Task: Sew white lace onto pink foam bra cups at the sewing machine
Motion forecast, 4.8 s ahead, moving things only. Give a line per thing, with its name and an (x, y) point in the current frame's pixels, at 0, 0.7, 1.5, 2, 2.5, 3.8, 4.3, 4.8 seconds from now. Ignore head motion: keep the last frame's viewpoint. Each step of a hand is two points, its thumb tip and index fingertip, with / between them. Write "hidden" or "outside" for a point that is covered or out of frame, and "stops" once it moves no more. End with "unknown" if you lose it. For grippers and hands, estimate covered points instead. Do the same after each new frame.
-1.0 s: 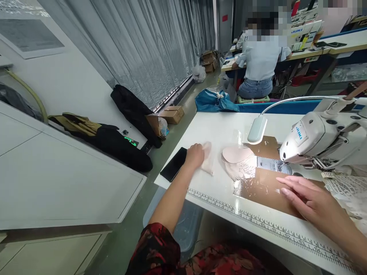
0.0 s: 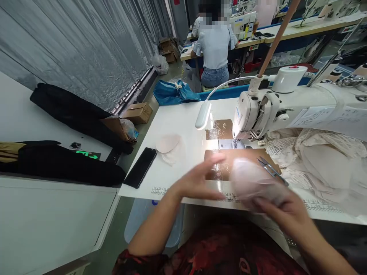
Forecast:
pink foam bra cup with white lace: (255, 183) (244, 197) (237, 182) (234, 184) (228, 194) (208, 156) (220, 150) (221, 151)
left hand: (222, 193)/(225, 160) (226, 193)/(221, 158) (220, 175)/(228, 169) (207, 187)/(211, 185) (232, 199)/(232, 192) (199, 144)/(196, 151) (241, 164)/(235, 166) (235, 155)/(236, 151)
right hand: (255, 195)/(250, 190) (237, 188)/(231, 187) (240, 179)/(242, 187) (246, 185)/(249, 185) (235, 184)/(237, 191) (248, 166)/(245, 165) (244, 158)/(236, 160) (247, 158)/(236, 154)

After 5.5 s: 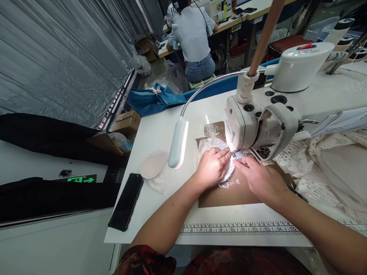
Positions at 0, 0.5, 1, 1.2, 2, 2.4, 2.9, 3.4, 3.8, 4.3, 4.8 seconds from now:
pink foam bra cup with white lace: (216, 158) (215, 160) (223, 192) (224, 193) (233, 196) (229, 188) (223, 179) (217, 176) stops
left hand: (231, 162)/(233, 155) (224, 166)/(229, 155) (221, 173)/(224, 165) (232, 180)/(219, 174) (236, 182)/(238, 171) (228, 175)/(234, 161) (224, 171)/(232, 163) (227, 176)/(227, 179) (225, 177)/(230, 175) (230, 183)/(240, 181) (233, 185)/(241, 181)
right hand: (253, 171)/(234, 161) (252, 172)/(236, 166) (245, 179)/(234, 177) (246, 179)/(236, 178) (250, 176)/(238, 169) (249, 172)/(238, 166) (248, 172)/(239, 168) (253, 178)/(241, 174) (262, 188)/(244, 184) (265, 191)/(244, 184) (259, 185)/(242, 181)

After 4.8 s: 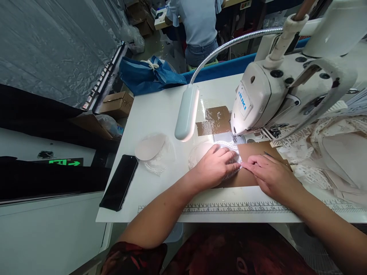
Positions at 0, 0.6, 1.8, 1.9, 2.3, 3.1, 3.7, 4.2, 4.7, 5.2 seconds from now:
pink foam bra cup with white lace: (214, 159) (216, 159) (212, 143) (211, 143) (211, 142) (221, 162) (220, 161) (218, 156) (219, 156) (219, 151)
left hand: (232, 168)/(241, 165) (228, 165)/(237, 157) (223, 147)/(232, 143) (221, 146)/(232, 142) (221, 144)/(232, 139) (230, 157)/(229, 155) (233, 160)/(234, 147) (231, 160)/(232, 157) (231, 159)/(234, 150) (231, 156)/(234, 151)
right hand: (258, 169)/(241, 165) (256, 169)/(242, 167) (249, 152)/(234, 145) (250, 153)/(234, 146) (250, 153)/(234, 147) (252, 154)/(236, 150) (250, 154)/(235, 148) (245, 164)/(235, 165) (249, 155)/(236, 150) (247, 158)/(236, 154)

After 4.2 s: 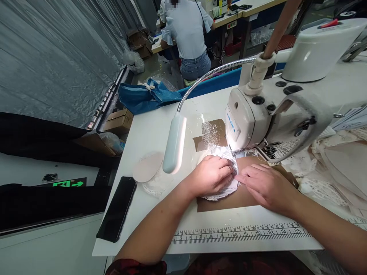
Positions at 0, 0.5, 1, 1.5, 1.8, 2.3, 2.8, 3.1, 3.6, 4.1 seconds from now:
pink foam bra cup with white lace: (218, 173) (219, 172) (218, 167) (217, 165) (217, 165) (220, 167) (217, 162) (215, 158) stops
left hand: (232, 177)/(232, 173) (231, 176)/(235, 166) (231, 173)/(234, 167) (233, 177)/(238, 169) (233, 177)/(234, 171) (235, 175)/(239, 166) (229, 169)/(236, 161) (229, 166)/(233, 157) (232, 178)/(235, 169) (230, 178)/(231, 173)
right hand: (248, 181)/(237, 182) (250, 171)/(236, 165) (248, 174)/(237, 170) (247, 176)/(238, 175) (249, 175)/(239, 174) (255, 170)/(238, 164) (253, 170)/(237, 164) (251, 168)/(235, 162) (251, 168)/(235, 161) (251, 170)/(235, 164)

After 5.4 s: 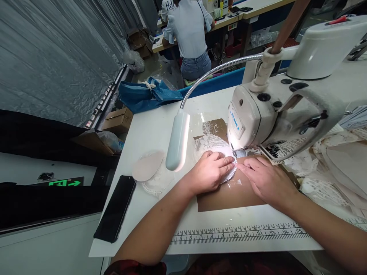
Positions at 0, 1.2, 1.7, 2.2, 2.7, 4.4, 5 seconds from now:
pink foam bra cup with white lace: (150, 170) (150, 170) (150, 170) (150, 170) (150, 170) (151, 190) (236, 193)
pink foam bra cup with white lace: (216, 157) (216, 156) (217, 156) (216, 155) (216, 153) (201, 142) (201, 142)
left hand: (227, 174)/(236, 165) (229, 180)/(236, 178) (233, 173)/(236, 165) (231, 172)/(234, 166) (233, 176)/(237, 169) (146, 176)/(145, 179) (227, 173)/(229, 156)
right hand: (252, 171)/(237, 164) (252, 176)/(236, 173) (252, 176)/(238, 173) (253, 166)/(238, 160) (251, 173)/(236, 168) (246, 175)/(239, 174) (246, 187)/(251, 194)

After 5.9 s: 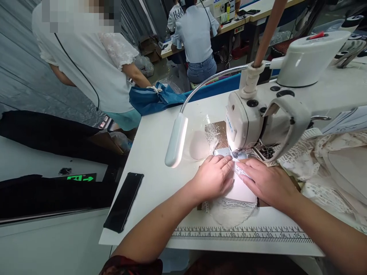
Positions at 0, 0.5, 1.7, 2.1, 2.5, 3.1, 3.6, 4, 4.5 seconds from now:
pink foam bra cup with white lace: (232, 191) (222, 181) (221, 181) (220, 179) (219, 178) (220, 175) (220, 170) (219, 167) (218, 161)
left hand: (234, 179)/(234, 162) (223, 169)/(229, 160) (231, 177)/(232, 169) (230, 172)/(233, 166) (229, 173)/(237, 168) (230, 172)/(238, 164) (229, 169)/(236, 162) (229, 168)/(233, 158) (231, 178)/(229, 169)
right hand: (243, 172)/(238, 163) (243, 171)/(237, 164) (250, 172)/(237, 167) (248, 172)/(235, 167) (248, 172)/(236, 168) (247, 170)/(235, 163) (250, 172)/(236, 164) (249, 171)/(235, 164) (254, 171)/(238, 164)

